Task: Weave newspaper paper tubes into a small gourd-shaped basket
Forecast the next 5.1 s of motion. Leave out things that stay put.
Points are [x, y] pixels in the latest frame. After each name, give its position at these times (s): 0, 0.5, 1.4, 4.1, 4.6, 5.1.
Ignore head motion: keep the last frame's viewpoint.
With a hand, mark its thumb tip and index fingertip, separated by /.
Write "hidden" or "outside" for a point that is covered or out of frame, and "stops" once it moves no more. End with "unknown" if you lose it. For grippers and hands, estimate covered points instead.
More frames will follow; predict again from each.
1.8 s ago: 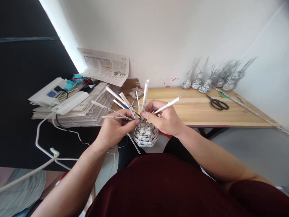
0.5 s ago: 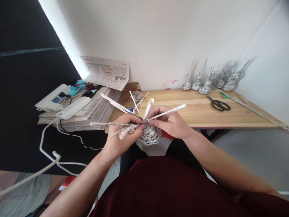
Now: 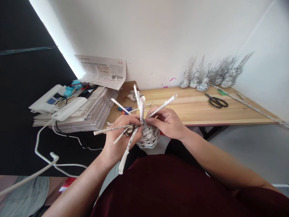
woven newspaper basket with protruding paper tubes: [148, 134] [148, 137] [152, 143] [161, 106] stops
left hand: [141, 129]/[140, 126] [140, 127]/[137, 126] [144, 132]/[142, 130] [158, 104]/[163, 98] [157, 104]/[160, 100] [158, 104]/[161, 100]
right hand: [146, 120]/[147, 121] [148, 124]/[147, 123] [151, 127]/[148, 126] unknown

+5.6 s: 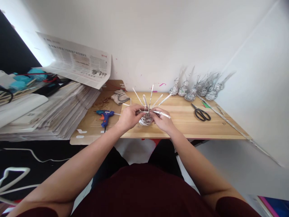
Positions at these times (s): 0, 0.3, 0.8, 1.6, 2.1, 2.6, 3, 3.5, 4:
woven newspaper basket with protruding paper tubes: [146, 118] [146, 117] [147, 118] [154, 120] [153, 119] [154, 118] [154, 119] [156, 117] [156, 116]
left hand: [145, 112]/[147, 110] [145, 110]/[147, 106] [144, 112]/[144, 110] [154, 114]/[153, 114] [151, 113]/[151, 114] [151, 114]/[150, 113] [149, 116]/[150, 115] [150, 119]/[152, 115] [142, 130]/[147, 128]
right hand: [150, 113]/[149, 114] [149, 113]/[148, 114] [150, 113]/[150, 115] [158, 116]/[158, 117] [156, 114]/[157, 116] [158, 113]/[161, 116] [156, 116]/[158, 115] [158, 115]/[159, 114] [160, 114]/[159, 113]

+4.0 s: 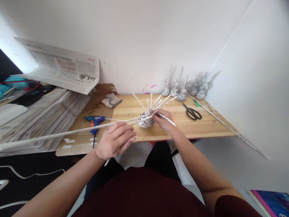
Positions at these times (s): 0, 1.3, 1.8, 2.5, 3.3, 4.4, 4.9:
left hand: [131, 135]/[136, 133] [148, 116]/[146, 116] [145, 116]/[142, 117] [146, 120]/[144, 117] [135, 112]/[136, 113] [139, 119]/[143, 116] [138, 115]/[135, 116]
right hand: [151, 116]/[150, 116] [148, 118]/[147, 118] [147, 118]/[146, 117] [147, 119]/[145, 118] [146, 116]/[146, 117] [143, 117]/[147, 119] [144, 117]/[145, 118]

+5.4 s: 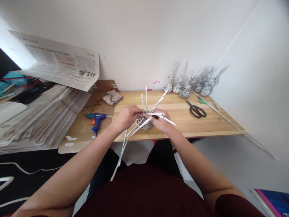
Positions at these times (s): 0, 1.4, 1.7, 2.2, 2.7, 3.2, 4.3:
woven newspaper basket with protruding paper tubes: [144, 121] [147, 121] [147, 121] [147, 121] [149, 120] [151, 119] [154, 122]
left hand: [143, 114]/[145, 114] [146, 114]/[145, 115] [145, 114]/[145, 115] [148, 114]/[144, 114] [148, 114]/[146, 110] [149, 111]/[148, 112] [145, 111]/[142, 111]
right hand: [145, 115]/[149, 119] [149, 116]/[149, 115] [149, 116]/[148, 114] [147, 118]/[147, 114] [150, 114]/[150, 114] [151, 114]/[153, 113] [154, 116]/[155, 116]

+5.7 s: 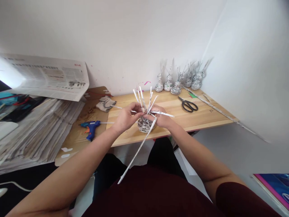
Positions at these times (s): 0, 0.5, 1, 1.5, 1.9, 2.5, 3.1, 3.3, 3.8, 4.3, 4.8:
woven newspaper basket with protruding paper tubes: [145, 124] [143, 124] [142, 125] [141, 127] [140, 126] stops
left hand: [143, 113]/[143, 110] [140, 115]/[140, 112] [142, 117]/[139, 114] [144, 121]/[137, 117] [142, 121]/[136, 119] [140, 120]/[139, 120] [140, 117]/[136, 114] [140, 117]/[138, 114] [137, 111]/[137, 112] [138, 114]/[134, 114] [135, 111]/[134, 111]

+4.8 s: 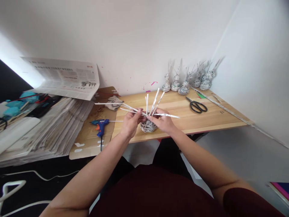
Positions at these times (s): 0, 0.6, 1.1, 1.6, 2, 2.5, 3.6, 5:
left hand: [144, 110]/[142, 111] [144, 112]/[136, 109] [143, 112]/[138, 112] [140, 113]/[143, 112] [141, 114]/[144, 116] [140, 119]/[145, 117] [146, 116]/[146, 118] [146, 116]/[145, 116]

